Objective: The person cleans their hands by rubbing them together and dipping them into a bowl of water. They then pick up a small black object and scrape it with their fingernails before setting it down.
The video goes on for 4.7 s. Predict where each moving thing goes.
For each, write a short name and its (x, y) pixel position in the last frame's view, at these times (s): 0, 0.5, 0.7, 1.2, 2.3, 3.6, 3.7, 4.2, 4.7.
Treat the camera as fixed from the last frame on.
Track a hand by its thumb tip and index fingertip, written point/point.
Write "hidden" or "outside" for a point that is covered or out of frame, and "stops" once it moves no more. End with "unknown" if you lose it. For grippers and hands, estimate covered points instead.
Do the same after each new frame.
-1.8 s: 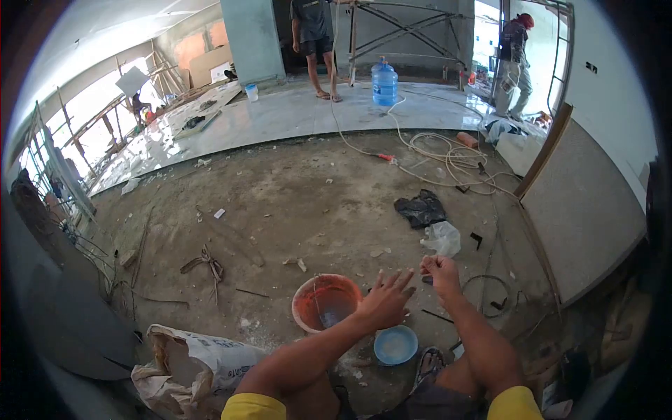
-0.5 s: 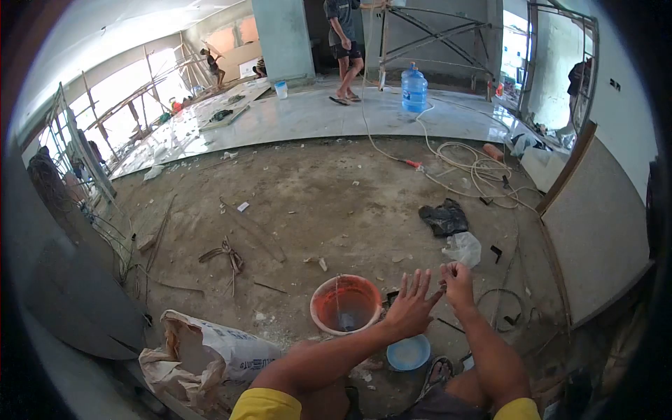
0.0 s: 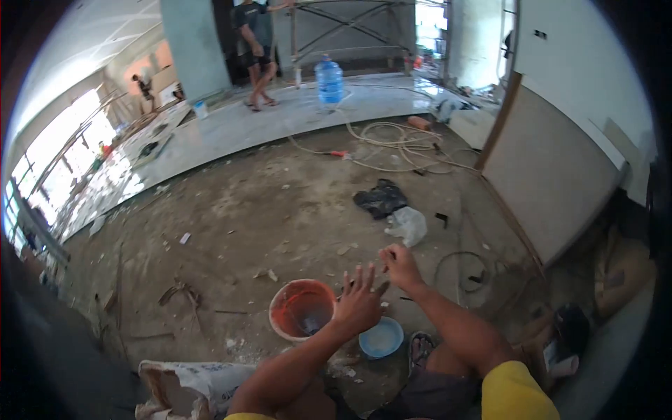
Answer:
left hand: (386, 307)/(386, 280) (384, 312)/(392, 285) (384, 311)/(392, 285) (383, 309)/(391, 283) (309, 241)/(323, 259) (362, 265)/(358, 251) (364, 265)/(359, 252) (367, 269)/(359, 257) (363, 268)/(356, 260)
right hand: (380, 247)/(384, 256) (373, 259)/(383, 260) (369, 264)/(382, 262) (374, 263)/(383, 262) (392, 241)/(388, 250) (373, 254)/(374, 255) (371, 257)/(372, 256) (362, 270)/(371, 268) (370, 255)/(365, 271)

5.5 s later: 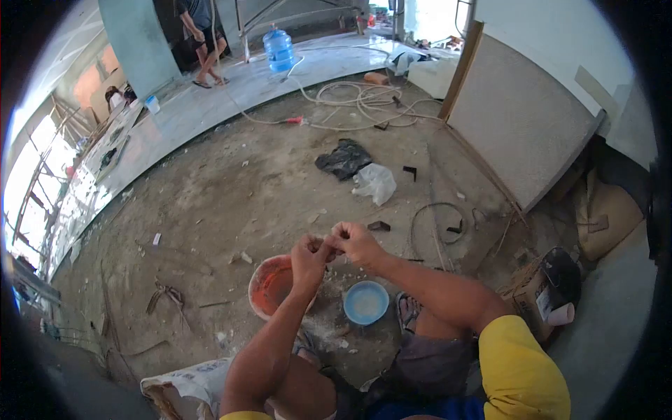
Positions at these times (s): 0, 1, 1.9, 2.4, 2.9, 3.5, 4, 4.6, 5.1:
left hand: (330, 234)/(325, 240) (324, 234)/(321, 229) (327, 237)/(319, 226) (322, 234)/(313, 237) (318, 230)/(312, 230) (328, 236)/(319, 227) (330, 241)/(323, 228) (321, 235)/(308, 229) (324, 237)/(318, 224)
right hand: (326, 234)/(332, 240) (334, 225)/(338, 220) (331, 233)/(345, 230) (328, 232)/(343, 230) (332, 223)/(343, 221) (332, 232)/(341, 229) stops

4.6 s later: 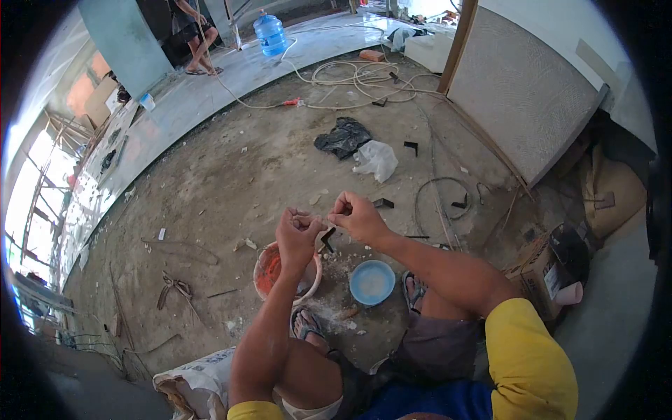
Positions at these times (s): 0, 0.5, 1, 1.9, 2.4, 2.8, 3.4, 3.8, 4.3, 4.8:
left hand: (318, 216)/(305, 211) (322, 218)/(315, 205) (330, 224)/(320, 205) (319, 214)/(304, 210) (324, 216)/(309, 209) (326, 219)/(313, 207) (318, 218)/(302, 208) (323, 225)/(311, 210) (330, 231)/(329, 220) (341, 250)/(343, 240)
right hand: (331, 215)/(340, 211) (333, 215)/(337, 209) (332, 218)/(336, 211) (328, 216)/(333, 209) (329, 214)/(334, 208) (327, 217)/(332, 213) (330, 217)/(335, 211) (329, 216)/(335, 210) (323, 216)/(326, 209) (315, 243)/(314, 233)

